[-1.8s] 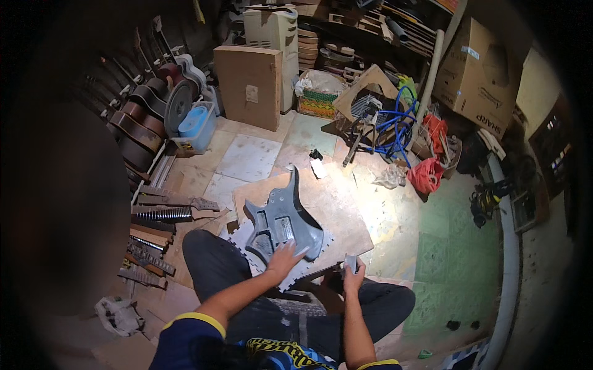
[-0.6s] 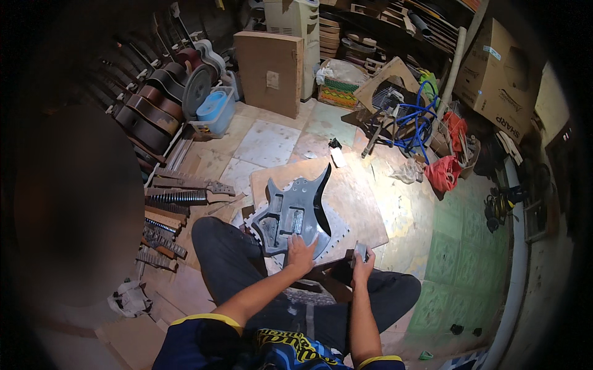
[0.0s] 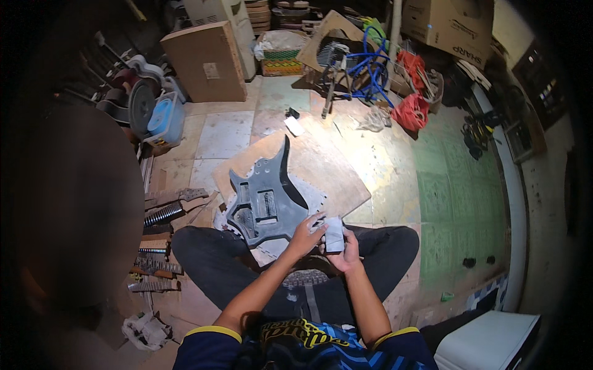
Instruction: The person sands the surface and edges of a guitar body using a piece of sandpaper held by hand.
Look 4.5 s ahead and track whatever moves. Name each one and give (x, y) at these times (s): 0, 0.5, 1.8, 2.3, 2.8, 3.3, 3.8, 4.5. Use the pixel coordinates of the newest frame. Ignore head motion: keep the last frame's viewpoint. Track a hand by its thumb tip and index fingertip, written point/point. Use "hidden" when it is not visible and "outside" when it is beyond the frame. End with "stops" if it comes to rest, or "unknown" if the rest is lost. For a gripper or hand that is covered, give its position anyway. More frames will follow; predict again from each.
gray electric guitar body: (265, 201) (265, 201) (265, 201) (266, 199) (265, 197) (274, 207) stops
dark rectangular sanding block: (335, 238) (319, 245) (321, 245) (328, 238) (337, 236) (339, 198) (322, 186) (324, 169)
pale gray sandpaper piece: (334, 233) (315, 239) (320, 241) (328, 234) (339, 233) (340, 197) (322, 185) (325, 168)
left hand: (325, 224)/(321, 210) (315, 235)/(310, 228) (312, 233)/(312, 228) (307, 212)/(280, 200) (305, 211)/(280, 190) (287, 214)/(266, 200) (275, 199)/(262, 191) (276, 200)/(264, 191)
right hand: (344, 226)/(329, 224) (327, 232)/(318, 227) (327, 232)/(313, 233) (331, 228)/(321, 226) (334, 232)/(339, 222) (335, 200)/(343, 188) (318, 189)/(319, 177) (321, 171)/(326, 163)

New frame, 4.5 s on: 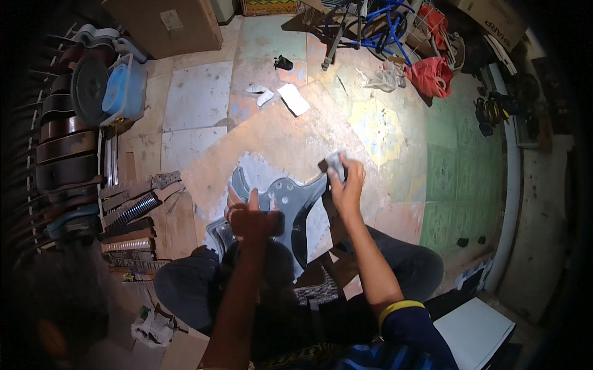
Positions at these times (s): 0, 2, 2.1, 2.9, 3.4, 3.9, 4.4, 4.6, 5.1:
gray electric guitar body: (275, 222) (275, 227) (275, 229) (279, 226) (275, 228) (273, 233) stops
dark rectangular sanding block: (335, 166) (333, 180) (329, 196) (341, 165) (299, 232) (305, 213) (306, 270) (300, 225) (305, 267)
pale gray sandpaper piece: (337, 165) (334, 178) (330, 195) (343, 163) (303, 231) (308, 211) (309, 270) (303, 224) (308, 266)
right hand: (332, 170)/(338, 157) (330, 182)/(340, 170) (325, 193)/(335, 181) (329, 183)/(339, 169) (304, 233)/(300, 218) (305, 234)/(304, 220) (305, 272)/(301, 261) (301, 244)/(299, 231) (306, 271)/(300, 258)

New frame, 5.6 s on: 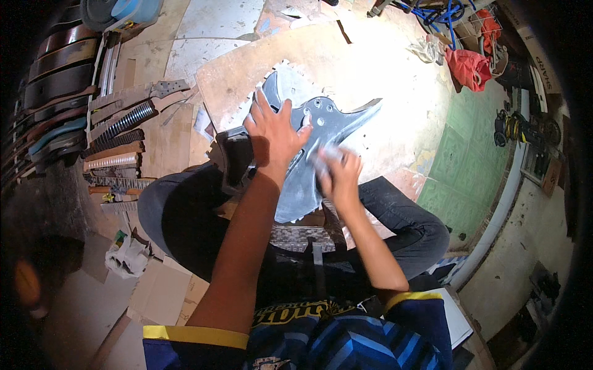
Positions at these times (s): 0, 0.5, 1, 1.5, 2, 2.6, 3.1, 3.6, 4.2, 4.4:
dark rectangular sanding block: (326, 157) (323, 170) (324, 201) (329, 160) (321, 198) (331, 150) (324, 186) (355, 126) (335, 153) (333, 152)
pale gray sandpaper piece: (328, 156) (325, 170) (327, 201) (332, 159) (324, 198) (334, 150) (327, 185) (356, 125) (336, 152) (335, 151)
right hand: (322, 174)/(321, 155) (319, 189)/(324, 173) (321, 204)/(323, 191) (323, 178)/(328, 161) (318, 198)/(323, 182) (323, 175)/(329, 159) (324, 187)/(328, 170) (344, 145)/(353, 130) (337, 156)/(342, 141) (331, 162)/(337, 146)

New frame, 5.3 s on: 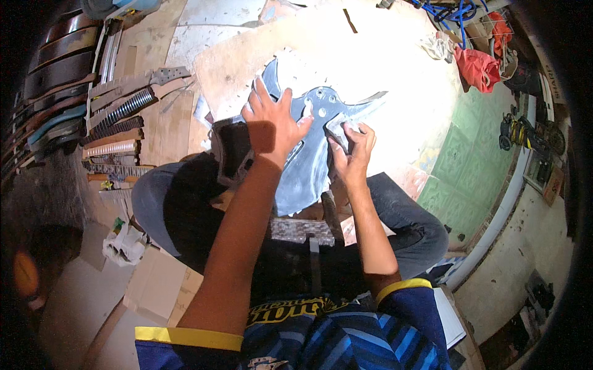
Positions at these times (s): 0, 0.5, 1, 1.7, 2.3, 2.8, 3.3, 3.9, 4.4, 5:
dark rectangular sanding block: (340, 130) (326, 174) (344, 137) (348, 138) (348, 141) (379, 110) (355, 130) (346, 138) (330, 165) (317, 194)
pale gray sandpaper piece: (343, 129) (328, 173) (346, 136) (350, 137) (349, 140) (381, 109) (356, 130) (347, 137) (331, 164) (320, 193)
right hand: (329, 152)/(339, 137) (323, 174)/(330, 157) (332, 153)/(343, 136) (338, 152)/(348, 135) (350, 141)/(361, 128) (364, 120)/(382, 110) (359, 129)/(371, 117) (346, 139)/(357, 126) (325, 167)/(331, 150) (314, 195)/(318, 180)

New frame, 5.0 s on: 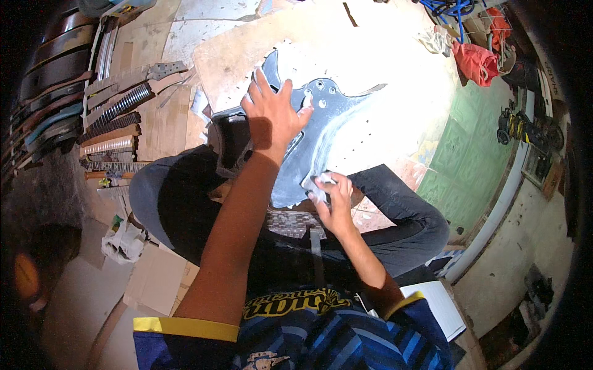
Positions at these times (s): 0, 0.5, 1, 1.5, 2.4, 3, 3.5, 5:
gray electric guitar body: (296, 139) (296, 139) (296, 140) (296, 140) (295, 139) (302, 140) (302, 136) (312, 124)
dark rectangular sanding block: (318, 186) (327, 148) (319, 181) (322, 166) (318, 180) (337, 134) (390, 181) (393, 179)
pale gray sandpaper piece: (321, 185) (330, 147) (321, 179) (323, 165) (320, 179) (330, 127) (377, 166) (372, 165)
left hand: (303, 106)/(284, 81) (306, 105)/(284, 80) (303, 105)/(283, 79) (302, 104)/(283, 78) (304, 105)/(283, 80) (297, 95)/(276, 77) (304, 194)/(318, 172) (315, 153)/(329, 132)
right hand: (315, 187)/(319, 172) (318, 168)/(325, 152) (315, 185)/(320, 170) (318, 175)/(320, 158) (316, 182)/(319, 165) (326, 137)/(331, 121) (368, 171)/(382, 155) (363, 170)/(379, 153)

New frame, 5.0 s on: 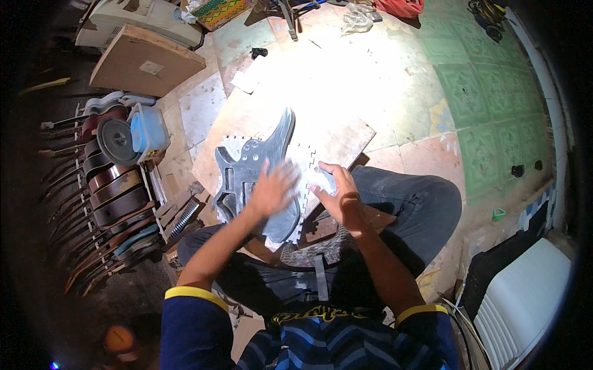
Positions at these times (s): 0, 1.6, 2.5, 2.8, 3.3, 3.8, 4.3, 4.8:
gray electric guitar body: (257, 180) (209, 206) (211, 245) (204, 257) (204, 253) (197, 272) (218, 252) (224, 235)
dark rectangular sanding block: (322, 180) (320, 165) (312, 182) stops
pale gray sandpaper piece: (323, 179) (327, 148) (256, 181) (240, 209) (208, 265) (218, 277) (256, 184) (255, 178)
left hand: (297, 195)/(299, 173) (98, 201)/(94, 189) (171, 247)/(167, 245) (164, 289)/(165, 255) (176, 290)/(180, 261) (193, 296)/(194, 265) (207, 247)/(210, 243) (204, 242)/(206, 231)
right hand: (315, 187)/(323, 165) (327, 152)/(320, 143) (270, 201)/(251, 180) (255, 234)/(228, 216) (235, 277)/(198, 263) (244, 284)/(206, 277) (274, 204)/(244, 186) (279, 182)/(252, 162)

